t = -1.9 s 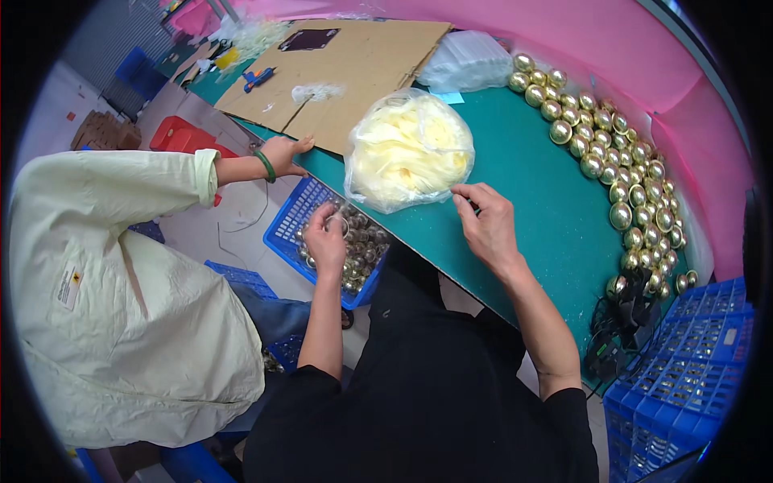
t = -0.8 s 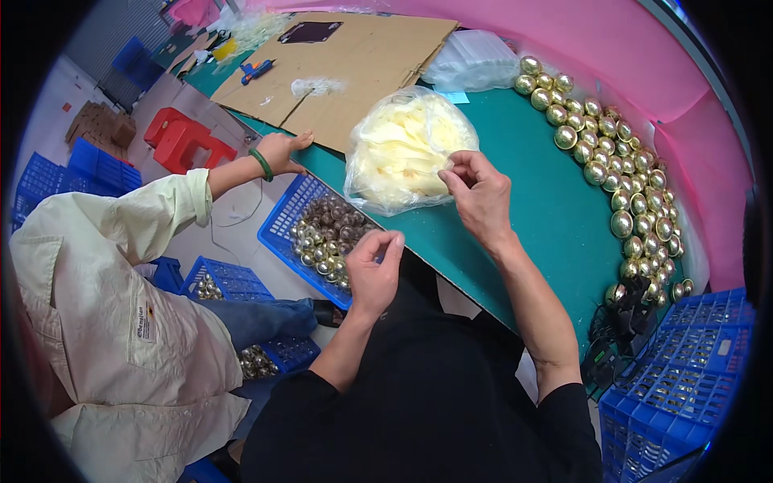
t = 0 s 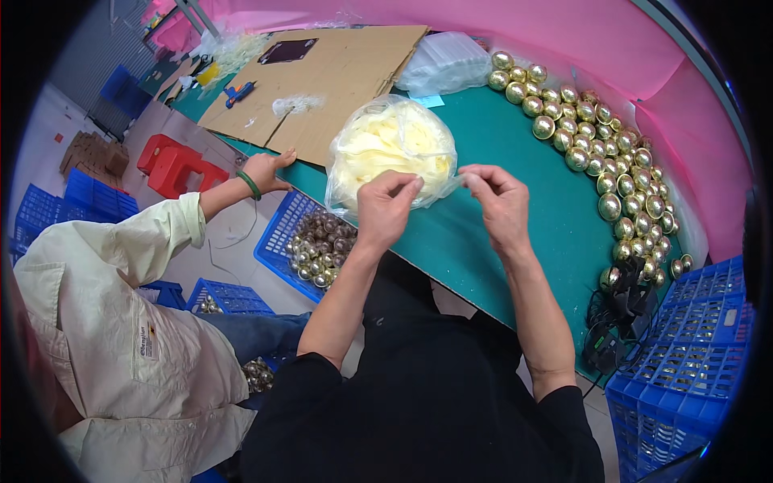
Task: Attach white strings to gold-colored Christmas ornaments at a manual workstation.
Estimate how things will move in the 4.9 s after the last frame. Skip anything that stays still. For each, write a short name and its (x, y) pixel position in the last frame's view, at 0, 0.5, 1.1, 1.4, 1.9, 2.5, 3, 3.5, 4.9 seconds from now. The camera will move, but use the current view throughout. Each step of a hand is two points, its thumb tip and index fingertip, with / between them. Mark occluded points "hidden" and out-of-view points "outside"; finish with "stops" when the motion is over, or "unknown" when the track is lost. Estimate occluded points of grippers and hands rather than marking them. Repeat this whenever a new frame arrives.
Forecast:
gold ball ornament: (610, 206) (610, 206) (610, 206) (610, 206) (610, 206) (610, 206) (610, 206) (613, 202) (513, 249)
white ribbon string: (449, 186) (475, 192) (465, 199) (461, 200) (565, 240) (523, 245) (528, 244) (546, 256) (526, 248)
left hand: (428, 183)/(428, 180) (445, 190)/(437, 163) (477, 205)/(475, 204) (471, 208)/(469, 208) (404, 180)/(394, 163) (531, 244)/(527, 240) (536, 237)/(528, 250) (614, 220)/(631, 198) (526, 265)/(534, 241)
right hand: (475, 178)/(472, 175) (514, 185)/(511, 183) (484, 201)/(481, 194) (488, 195)/(483, 191) (610, 211)/(607, 207) (534, 250)/(531, 250) (542, 254)/(545, 248) (564, 264)/(564, 263) (539, 253)/(540, 247)

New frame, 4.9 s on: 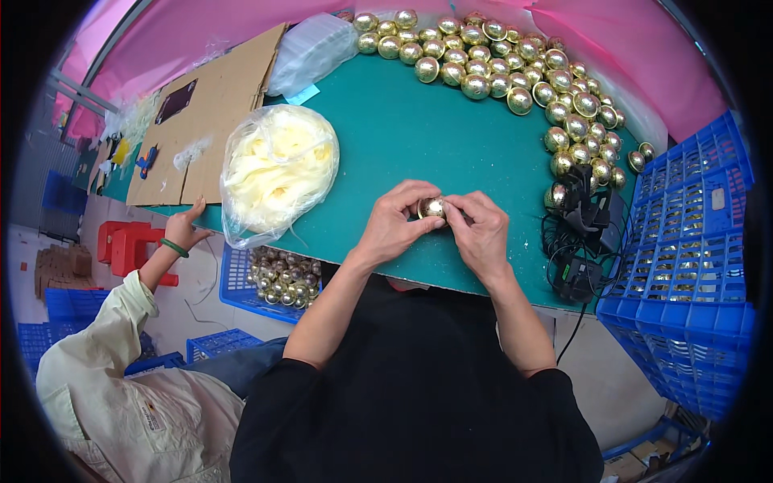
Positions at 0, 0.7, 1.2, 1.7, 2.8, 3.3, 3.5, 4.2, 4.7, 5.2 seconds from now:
gold ball ornament: (432, 211) (434, 218) (432, 215) (425, 224) (421, 226) (422, 226) (424, 230) (422, 227) (422, 181) (471, 309)
white ribbon string: (442, 205) (437, 209) (436, 207) (447, 241) (422, 202) (421, 209) (424, 209) (426, 206) (446, 210) (438, 253)
left hand: (450, 223)/(449, 194) (441, 206)/(448, 196) (436, 202)/(442, 194) (419, 189)/(425, 187) (431, 204)/(435, 189) (428, 207)/(425, 174) (431, 211)/(426, 175) (437, 216)/(439, 194) (447, 205)/(455, 195) (438, 241)/(442, 231)
right hand: (459, 205)/(458, 198) (456, 210)/(453, 200) (455, 213)/(451, 205) (461, 235)/(448, 214) (431, 220)/(429, 232) (454, 199)/(451, 188) (445, 201)/(442, 195) (446, 192)/(446, 197) (466, 215)/(447, 211) (456, 240)/(455, 230)

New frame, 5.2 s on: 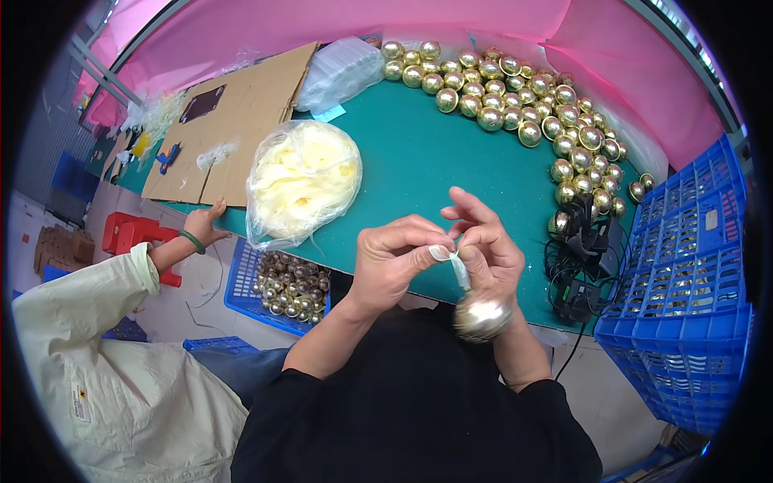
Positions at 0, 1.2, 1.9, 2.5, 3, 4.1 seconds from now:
gold ball ornament: (481, 318) (428, 250) (427, 250) (419, 268) (398, 279) hidden
white ribbon string: (455, 262) (432, 232) (433, 230) (438, 233) (407, 248) hidden
left hand: (456, 251)/(459, 243) (436, 230)/(441, 234) (439, 231)/(445, 227) (437, 242)/(439, 241) (411, 253)/(412, 252) (357, 247)/(355, 236)
right hand: (472, 251)/(471, 243) (445, 231)/(442, 232) (447, 230)/(449, 227) (462, 221)/(457, 217) (422, 234)/(419, 234) (367, 241)/(372, 241)

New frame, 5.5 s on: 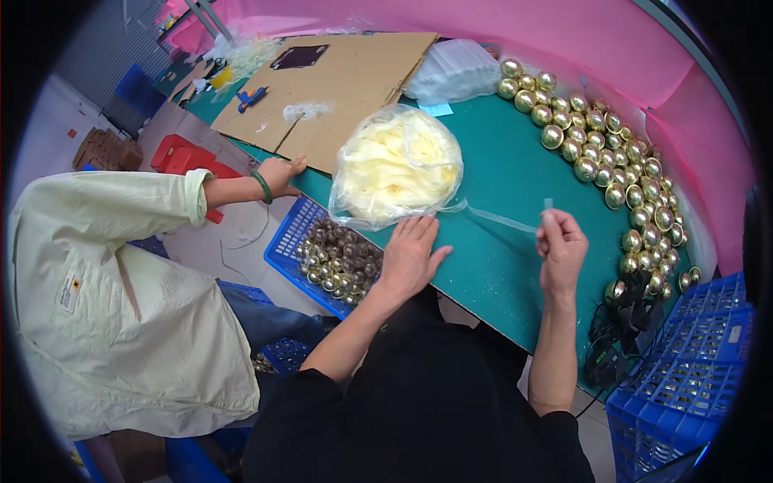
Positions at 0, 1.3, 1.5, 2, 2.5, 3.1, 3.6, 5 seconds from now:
gold ball ornament: (552, 136) (552, 136) (552, 136) (552, 136) (552, 136) (552, 136) (553, 137) (523, 275)
white ribbon string: (505, 221) (525, 270) (508, 247) (500, 254) (493, 250) (527, 276) (520, 291) (528, 267)
left hand: (457, 248)/(447, 221) (487, 247)/(483, 223) (509, 245)/(509, 237) (505, 247)/(503, 254) (501, 241)/(497, 258) (551, 169)/(544, 157) (565, 157)/(563, 136) (533, 268)/(538, 261)
right hand: (556, 213)/(551, 214) (547, 243)/(542, 244) (523, 252)/(520, 256) (512, 257)/(516, 241) (511, 258)/(512, 253) (558, 241)/(556, 243) (559, 241)/(556, 244) (544, 267)/(545, 258)

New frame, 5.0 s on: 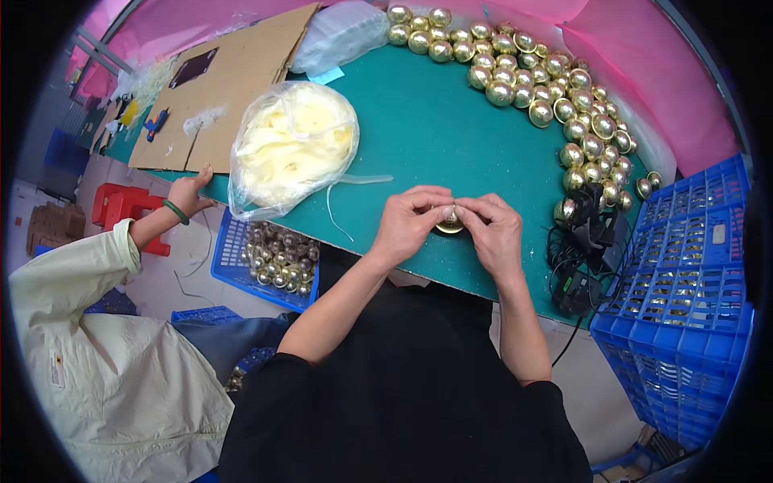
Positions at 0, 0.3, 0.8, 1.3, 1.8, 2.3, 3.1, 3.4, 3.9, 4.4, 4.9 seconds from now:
gold ball ornament: (449, 219) (447, 217) (446, 219) (445, 214) (433, 212) (432, 217) (431, 226) (429, 224) (424, 226) (521, 210) (411, 266)
white ribbon string: (453, 209) (449, 208) (448, 209) (457, 212) (458, 231) (433, 207) (446, 197) (441, 197) (451, 198) (457, 233) (434, 236)
left hand: (459, 208)/(464, 200) (455, 206)/(457, 205) (453, 208)/(457, 203) (441, 185)/(444, 185) (439, 175)/(442, 177) (440, 198)/(450, 181) (447, 201)/(442, 181) (449, 203)/(443, 180) (438, 195)/(442, 183) (459, 246)/(465, 233) (444, 236)/(449, 233)
right hand: (471, 204)/(470, 195) (467, 210)/(464, 198) (465, 211)/(462, 199) (471, 216)/(469, 206) (465, 220)/(451, 207) (447, 204)/(437, 217) (466, 196)/(465, 183) (458, 198)/(456, 192) (485, 197)/(475, 199) (474, 234)/(471, 193) (454, 224)/(460, 220)

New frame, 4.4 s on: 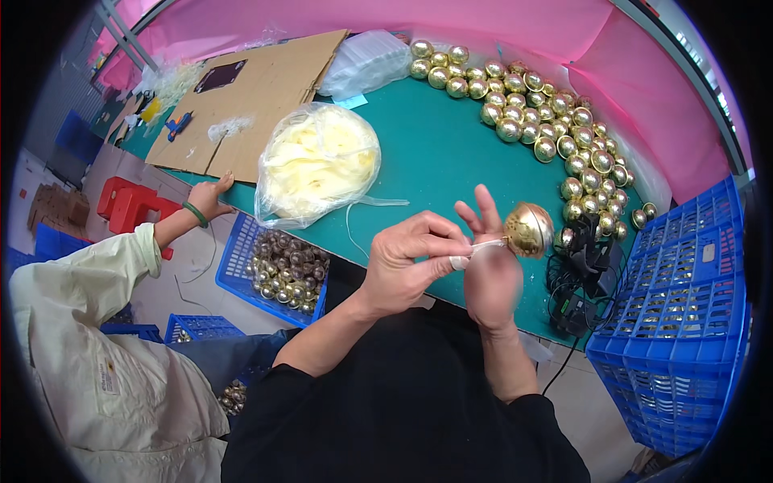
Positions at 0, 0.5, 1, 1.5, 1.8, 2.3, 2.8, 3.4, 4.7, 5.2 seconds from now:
gold ball ornament: (528, 231) (431, 278) (442, 248) (435, 252) (434, 250) (435, 258) (433, 257) (433, 260) (389, 284) hidden
white ribbon string: (472, 251) (451, 254) (446, 236) (444, 233) (439, 231) (445, 228) (443, 229) (442, 229) (399, 247) hidden
left hand: (473, 263)/(479, 251) (459, 254)/(464, 252) (451, 239)/(454, 236) (450, 231)/(455, 236) (442, 226)/(453, 229) (447, 229)/(454, 230) (447, 229)/(452, 232) (451, 233)/(454, 232) (396, 260)/(397, 258) (288, 247)/(288, 245)
right hand: (486, 252)/(485, 217) (469, 244)/(475, 240) (462, 243)/(461, 238) (458, 232)/(456, 234) (455, 231)/(453, 225) (460, 229)/(460, 229) (459, 229)/(456, 227) (463, 230)/(458, 228) (427, 242)/(424, 242) (374, 242)/(380, 236)

